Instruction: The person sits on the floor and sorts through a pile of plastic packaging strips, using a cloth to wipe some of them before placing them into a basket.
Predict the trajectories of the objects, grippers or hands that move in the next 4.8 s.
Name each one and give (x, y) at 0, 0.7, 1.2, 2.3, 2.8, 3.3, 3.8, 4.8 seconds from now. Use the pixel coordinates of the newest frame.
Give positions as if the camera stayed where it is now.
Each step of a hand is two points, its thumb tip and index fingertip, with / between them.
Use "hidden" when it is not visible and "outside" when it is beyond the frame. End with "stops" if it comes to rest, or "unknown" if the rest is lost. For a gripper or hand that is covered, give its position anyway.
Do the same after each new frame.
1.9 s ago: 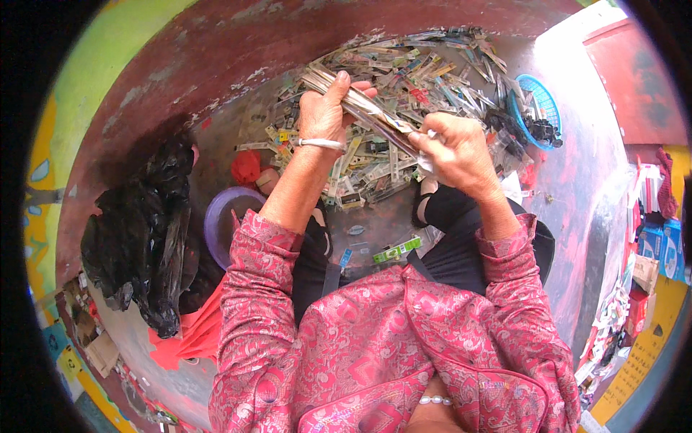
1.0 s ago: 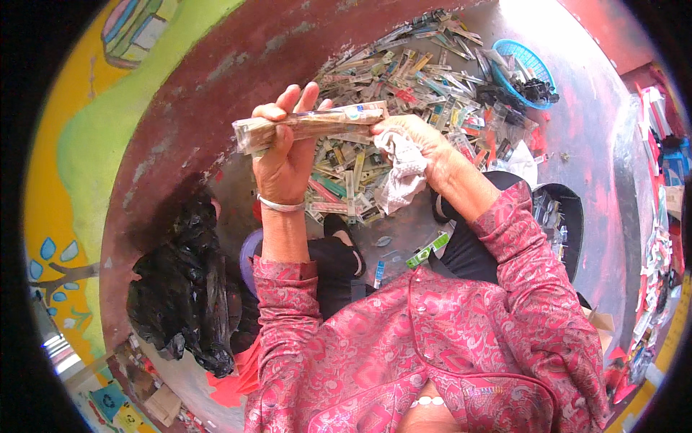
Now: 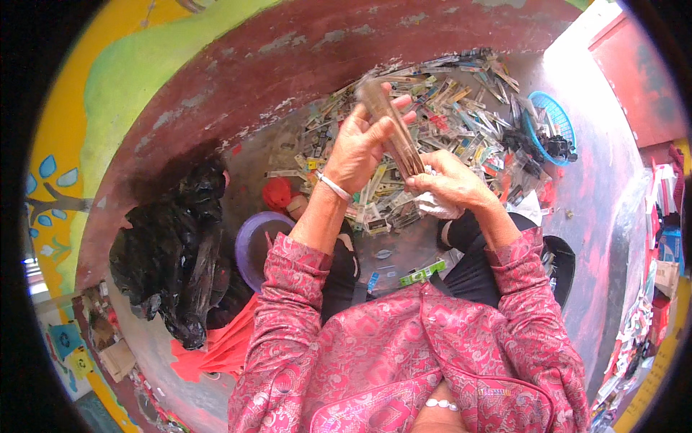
bundle of clear plastic packaging strips: (391, 128) (410, 135) (440, 163) (435, 155) (431, 158) (430, 155) (422, 155) (422, 163)
crumpled white cloth: (436, 202) (477, 136) (458, 107) (470, 170) (460, 177) (455, 168) (456, 174) (456, 161)
left hand: (394, 122)/(394, 95) (421, 155)/(424, 151) (442, 191)/(448, 176) (426, 179)/(449, 170) (433, 152)/(439, 160) (428, 143)/(435, 151) (417, 129)/(432, 143) (428, 145)/(432, 146)
right hand: (411, 184)/(409, 182) (470, 112)/(472, 111) (466, 91)/(474, 93) (473, 115)/(436, 119) (436, 136)/(429, 130) (442, 125)/(440, 123) (439, 133)/(437, 136) (448, 125)/(454, 132)

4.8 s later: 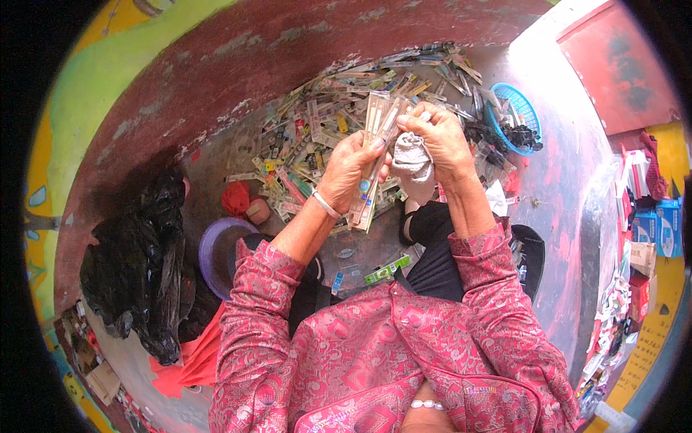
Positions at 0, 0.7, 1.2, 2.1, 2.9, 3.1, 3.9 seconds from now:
crumpled white cloth: (412, 156) (428, 125) (449, 110) (403, 171) (410, 165) (409, 164) (417, 170)
left hand: (381, 141)/(387, 141) (385, 149)/(382, 144) (396, 164)/(394, 155) (381, 150)/(378, 143) (379, 144)/(384, 144) (381, 144)/(384, 146) (386, 145)/(391, 156)
right hand: (403, 119)/(409, 126) (426, 96)/(430, 99) (458, 74)/(462, 79) (378, 120)/(385, 125) (392, 108)/(391, 123) (387, 120)/(389, 129) (402, 125)/(396, 124)

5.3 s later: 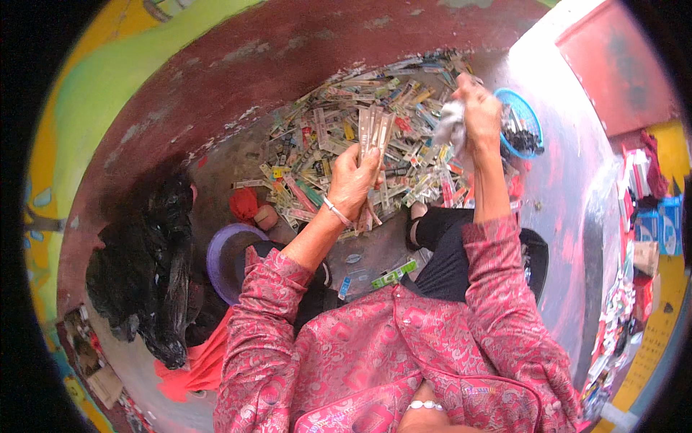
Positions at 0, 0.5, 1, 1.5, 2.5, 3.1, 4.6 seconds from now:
bundle of clear plastic packaging strips: (370, 162) (383, 163) (379, 167) (382, 174) (383, 184) (380, 174) (389, 164)
crumpled white cloth: (450, 123) (415, 168) (414, 174) (413, 170) (442, 134) (420, 115) (428, 166)
left hand: (381, 148)/(383, 155) (387, 146)/(393, 151) (386, 147)/(388, 151) (387, 147)/(389, 152) (393, 154)/(396, 157) (383, 150)/(383, 158) (402, 172)/(406, 155)
right hand: (455, 79)/(454, 95) (392, 129)/(394, 126) (399, 125)/(394, 119) (395, 128)/(392, 122) (382, 116)/(383, 110) (429, 85)/(431, 82) (407, 114)/(409, 124)

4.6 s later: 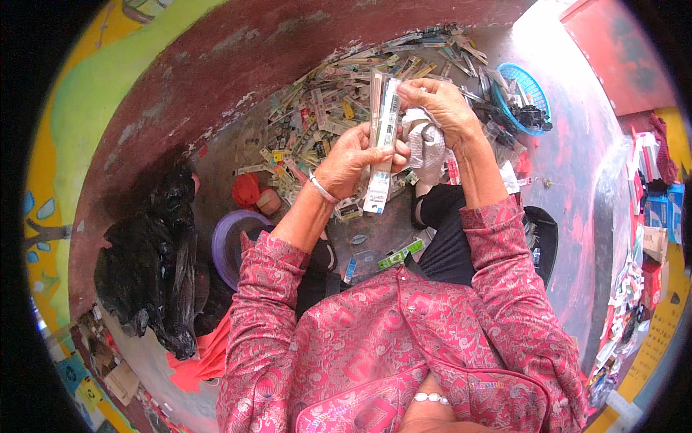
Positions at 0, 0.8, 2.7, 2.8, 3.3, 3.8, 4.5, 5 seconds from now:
bundle of clear plastic packaging strips: (382, 143) (384, 148) (397, 166) (395, 165) (390, 152) (381, 153) (384, 153) (381, 162)
crumpled white cloth: (424, 143) (424, 90) (429, 160) (429, 160) (420, 158) (413, 158) (411, 164) (414, 168)
left hand: (395, 150)/(400, 133) (395, 139)/(398, 129) (380, 96)/(381, 88) (378, 94)/(378, 87) (379, 102)/(376, 96) (366, 96)/(372, 104) (366, 103)/(366, 109) (361, 101)/(372, 112)
right hand: (398, 89)/(402, 100) (421, 65)/(423, 69) (393, 111)/(397, 116) (393, 110)/(398, 115) (394, 104)/(398, 111) (398, 104)/(397, 111) (393, 112)/(396, 108) (392, 112)/(388, 110)

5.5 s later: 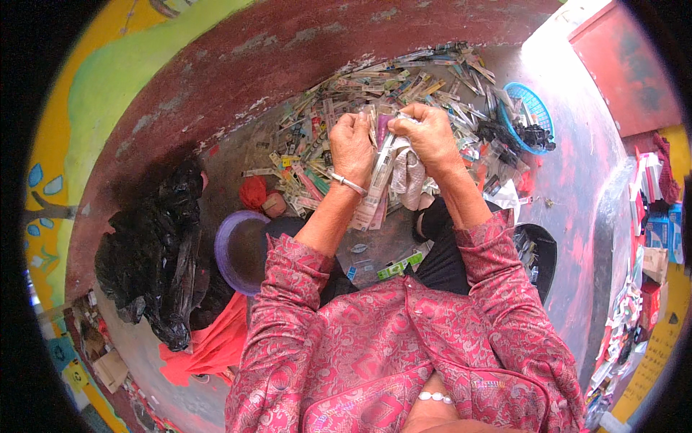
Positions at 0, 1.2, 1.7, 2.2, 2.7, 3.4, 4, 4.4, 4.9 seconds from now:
bundle of clear plastic packaging strips: (378, 168) (388, 159) (383, 153) (373, 160) (380, 159) (390, 157) (387, 147) (386, 146) (392, 140)
crumpled white cloth: (408, 173) (418, 175) (417, 168) (418, 149) (414, 164) (423, 159) (422, 158) (420, 153) (413, 78)
left hand: (363, 113)/(370, 121) (366, 117)/(364, 128) (392, 129)/(396, 132) (364, 123)/(384, 136) (377, 123)/(392, 132) (397, 145)/(392, 129) (396, 144)/(383, 128) (395, 142)/(384, 121) (400, 147)/(396, 129)
right hand: (392, 124)/(393, 123) (389, 123)/(395, 127) (397, 120)/(398, 126) (414, 101)/(415, 99) (396, 119)/(401, 126) (406, 105)/(409, 115) (407, 107)/(411, 114) (411, 100)/(411, 110) (398, 102)/(402, 99)

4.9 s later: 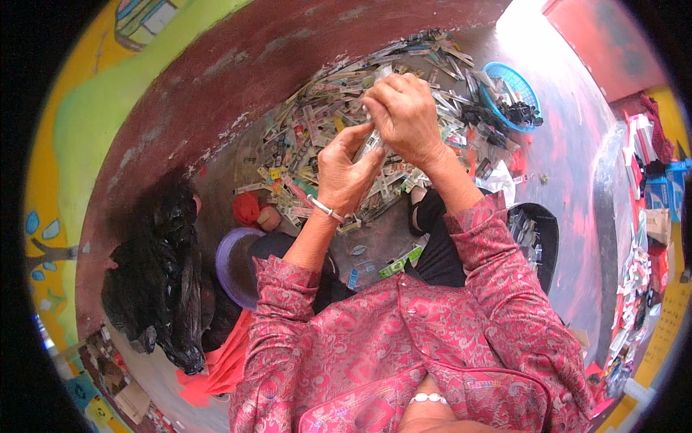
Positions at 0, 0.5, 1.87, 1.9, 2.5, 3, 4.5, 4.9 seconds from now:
bundle of clear plastic packaging strips: (371, 141) (366, 139) (356, 141) (357, 141) (353, 153) (306, 141) stops
crumpled white cloth: (383, 75) (396, 156) (401, 133) (403, 124) (435, 90) hidden hidden (410, 113)
left hand: (380, 147)/(373, 129) (363, 139)/(359, 120) (349, 126)/(360, 143) (348, 127)/(360, 143) (338, 127)/(362, 145) (278, 125)/(297, 118) (308, 114)/(323, 113) (309, 117)/(321, 120)
right hand: (371, 102)/(374, 98) (367, 119)/(364, 119) (388, 91)/(387, 91) (398, 82)/(397, 80) (447, 54)/(446, 56) (359, 177)/(357, 169) (361, 138)/(356, 130) (361, 141)/(363, 135)

